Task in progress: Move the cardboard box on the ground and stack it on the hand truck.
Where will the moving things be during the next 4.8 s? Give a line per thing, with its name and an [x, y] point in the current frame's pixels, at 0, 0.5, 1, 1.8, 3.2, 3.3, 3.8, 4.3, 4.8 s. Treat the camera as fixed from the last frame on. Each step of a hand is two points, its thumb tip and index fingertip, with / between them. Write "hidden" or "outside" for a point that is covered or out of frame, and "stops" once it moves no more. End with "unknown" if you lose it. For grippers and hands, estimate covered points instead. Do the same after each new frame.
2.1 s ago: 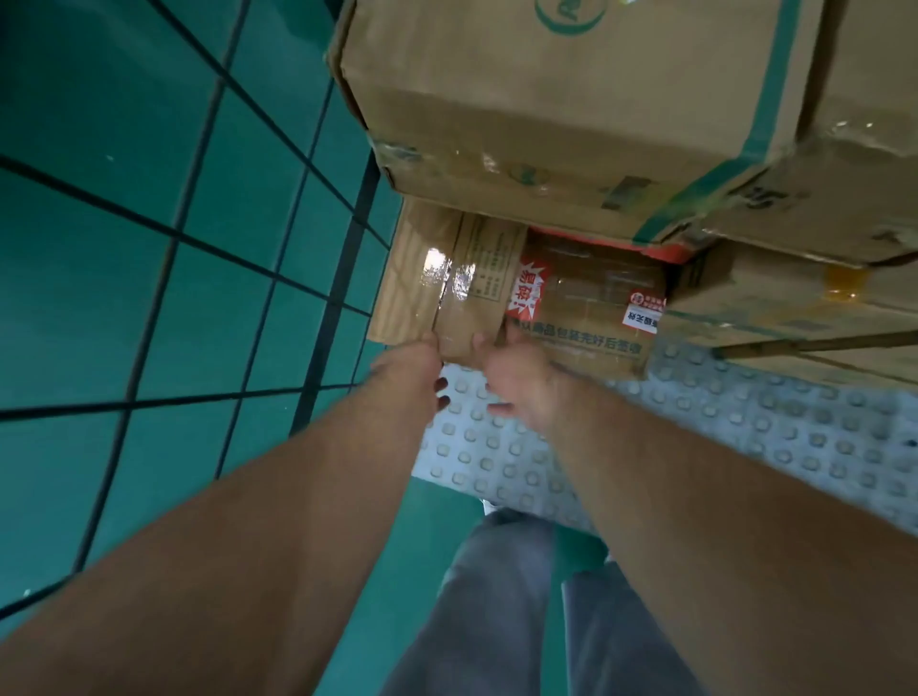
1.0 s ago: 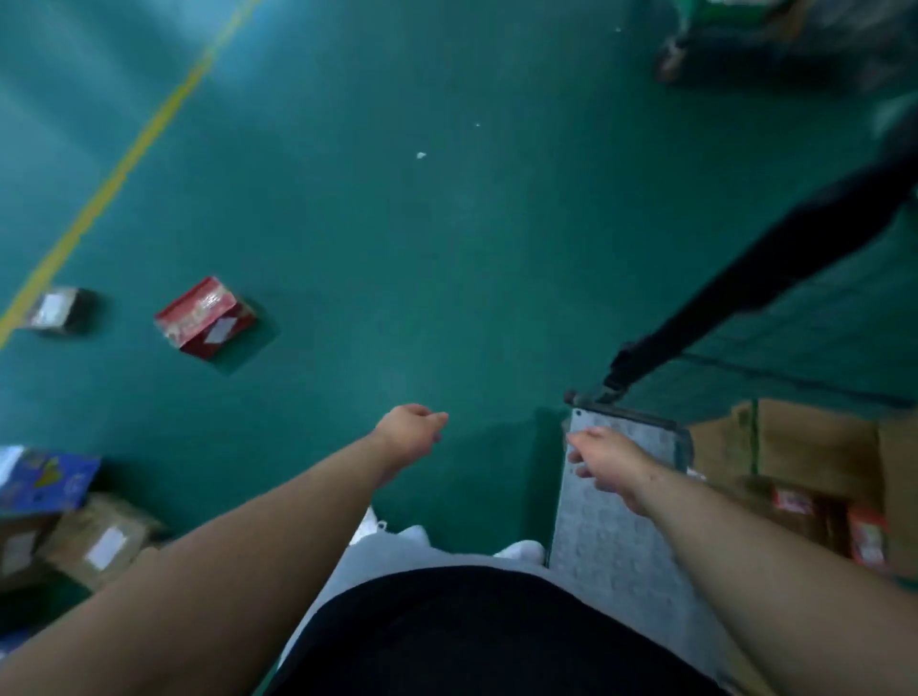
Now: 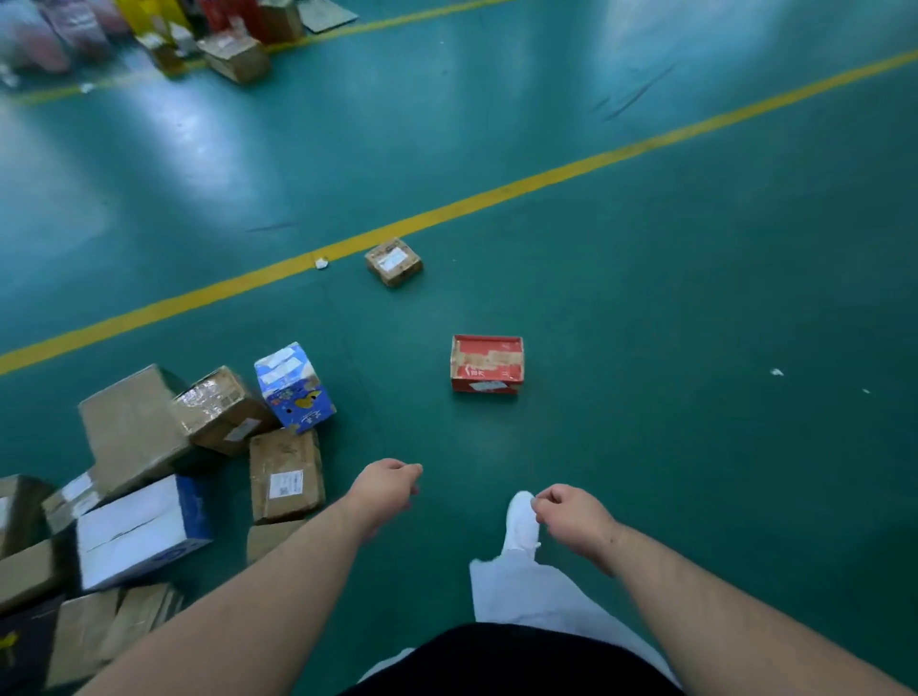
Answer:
red taped cardboard box: [488, 364] [488, 364] [488, 364] [488, 364] [423, 351] [420, 344] [451, 232] [412, 171] [254, 328]
small flat brown box with black print: [393, 261] [393, 261] [393, 261] [393, 261] [393, 259] [394, 254] [372, 195] [343, 200] [296, 475]
left hand: [415, 465]/[418, 479] [401, 308]/[406, 319] [336, 204]/[338, 220] [367, 150]/[365, 161] [388, 246]/[380, 245] [389, 243]/[382, 243] [383, 177]/[367, 182] [343, 167]/[333, 186] [277, 439]/[302, 461]
right hand: [541, 501]/[535, 513] [514, 300]/[515, 310] [446, 211]/[445, 222] [429, 156]/[430, 160] [431, 267]/[428, 271] [429, 261]/[427, 265] [438, 165]/[444, 169] [395, 127]/[406, 125] [255, 292]/[269, 292]

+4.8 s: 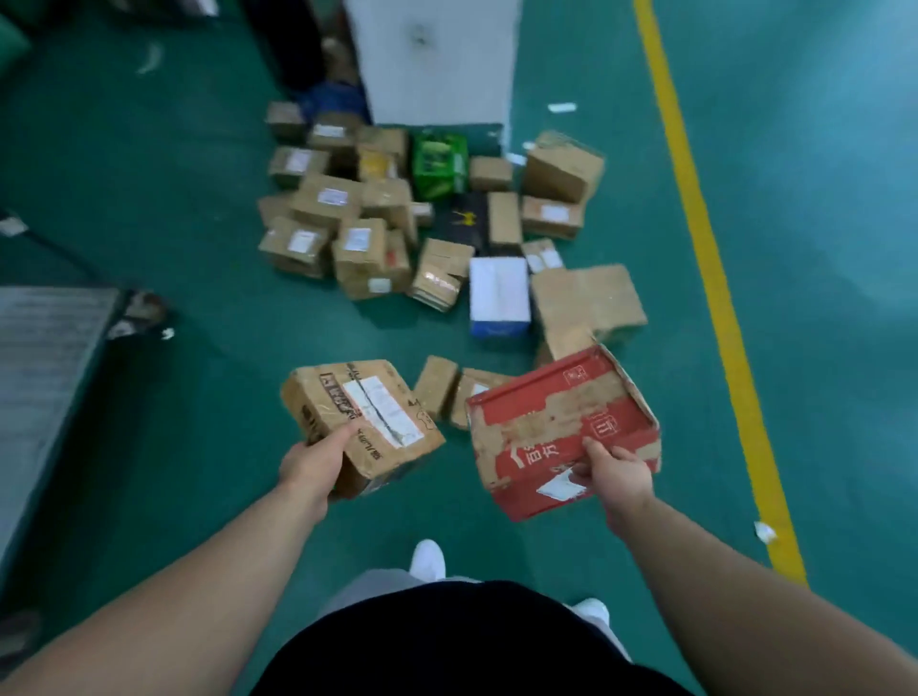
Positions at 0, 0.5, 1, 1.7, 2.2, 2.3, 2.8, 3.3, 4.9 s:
red taped cardboard box: [562, 429] [346, 291] [110, 309] outside outside outside outside outside outside
small flat brown box with black print: [363, 423] [177, 374] outside outside outside outside outside outside hidden
left hand: [360, 421]/[347, 435] [177, 383]/[186, 401] outside outside outside outside outside outside unknown
right hand: [581, 448]/[579, 463] [363, 282]/[367, 289] [119, 293]/[115, 295] outside outside outside outside outside unknown

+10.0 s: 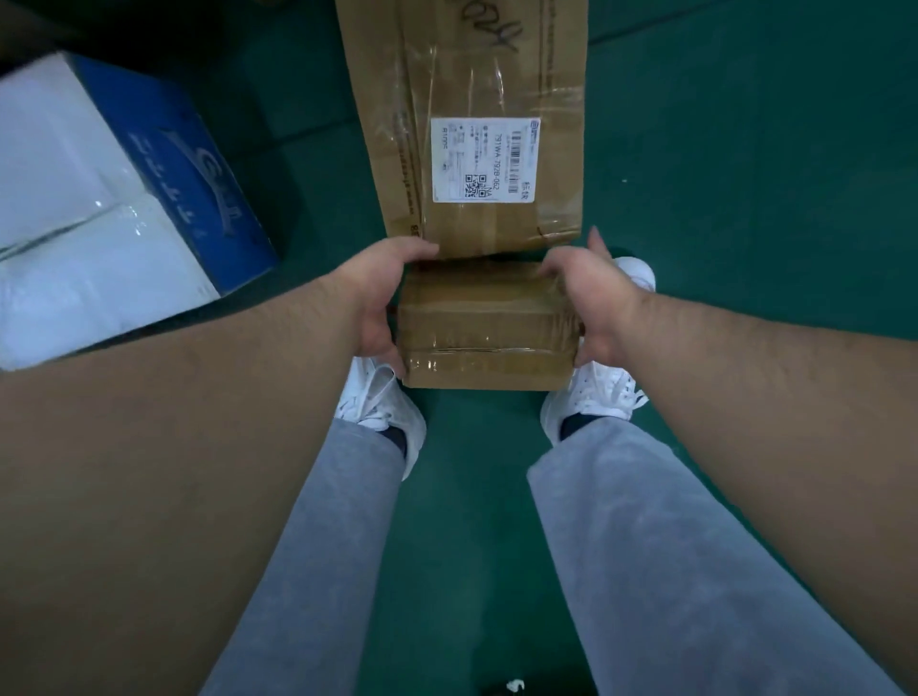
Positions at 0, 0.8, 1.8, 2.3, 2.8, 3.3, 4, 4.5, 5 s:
brown box with handwritten 0624: [470, 122] [786, 150] hidden hidden outside outside outside outside outside
narrow brown taped box: [488, 326] outside hidden hidden outside outside outside outside outside
left hand: [442, 259]/[431, 276] outside unknown

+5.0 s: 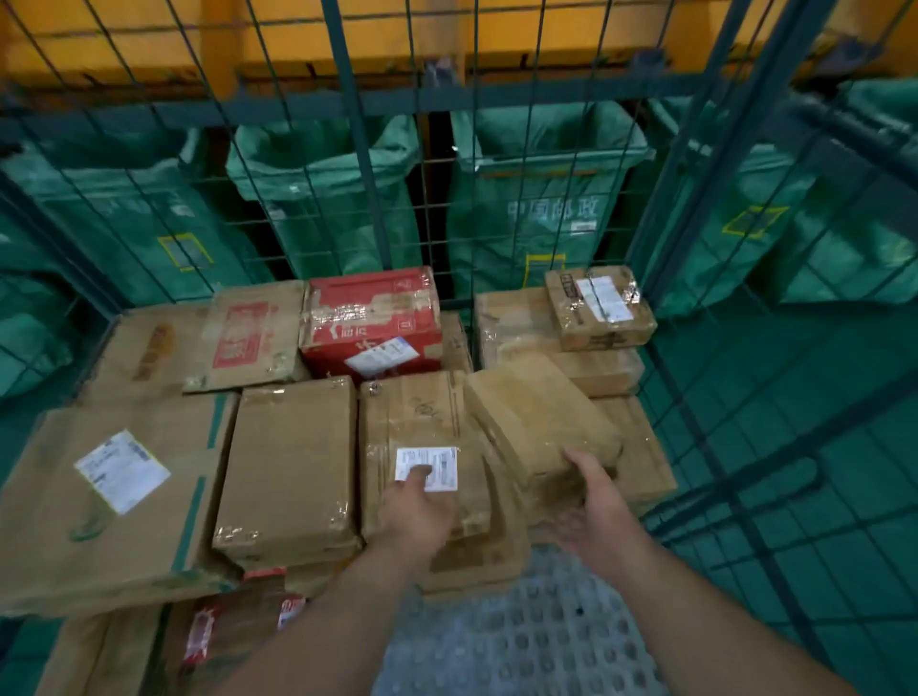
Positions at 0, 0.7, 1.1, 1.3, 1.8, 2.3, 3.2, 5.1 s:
narrow brown taped box: [542, 428] [481, 285] [469, 308] [466, 305] [456, 314] stops
left hand: [451, 488]/[429, 462] [453, 515]/[440, 458] [455, 513]/[429, 459] [452, 580]/[436, 514] [452, 513]/[441, 461] [452, 579]/[443, 547] unknown
right hand: [558, 445]/[569, 459] [453, 323]/[511, 309] [452, 327]/[501, 320] [444, 337]/[489, 321] [454, 370]/[470, 322] [532, 690]/outside unknown

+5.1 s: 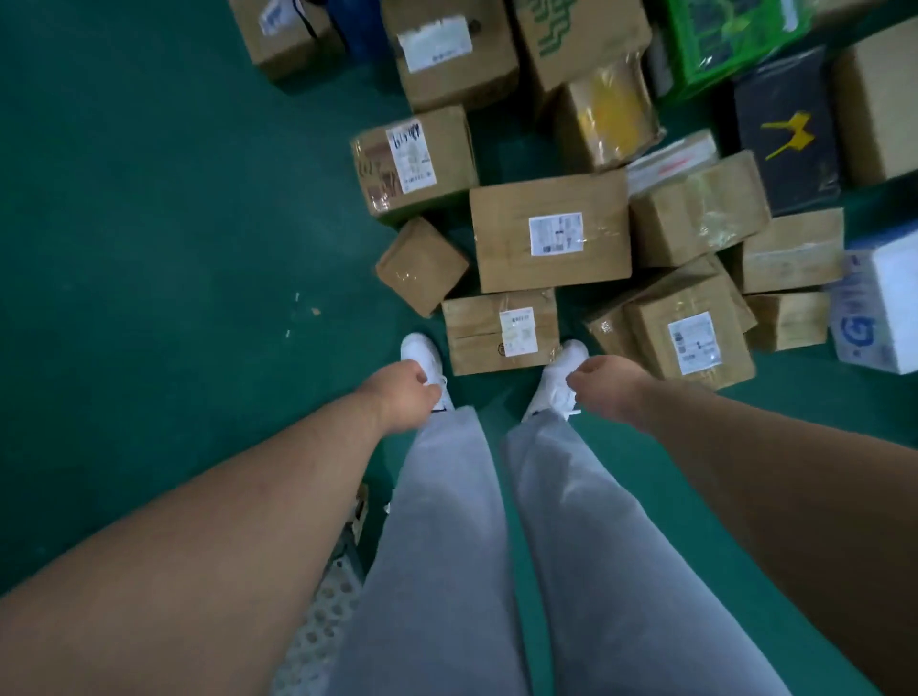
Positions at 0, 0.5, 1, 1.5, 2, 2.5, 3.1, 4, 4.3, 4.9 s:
square brown box with yellow tape: [422, 265] [428, 262] [409, 283] [347, 313] [289, 563] outside outside outside outside outside
worn brown box with white label: [501, 332] [502, 331] [481, 353] [468, 339] [466, 479] outside outside outside outside outside
left hand: [436, 384]/[427, 382] [416, 286]/[388, 265] [400, 287]/[372, 280] [364, 317]/[332, 338] [288, 629]/[304, 612] outside outside outside outside outside
right hand: [579, 379]/[575, 393] [536, 332]/[553, 336] [497, 353]/[512, 361] [486, 342]/[525, 346] [470, 470]/[566, 388] outside outside outside outside outside

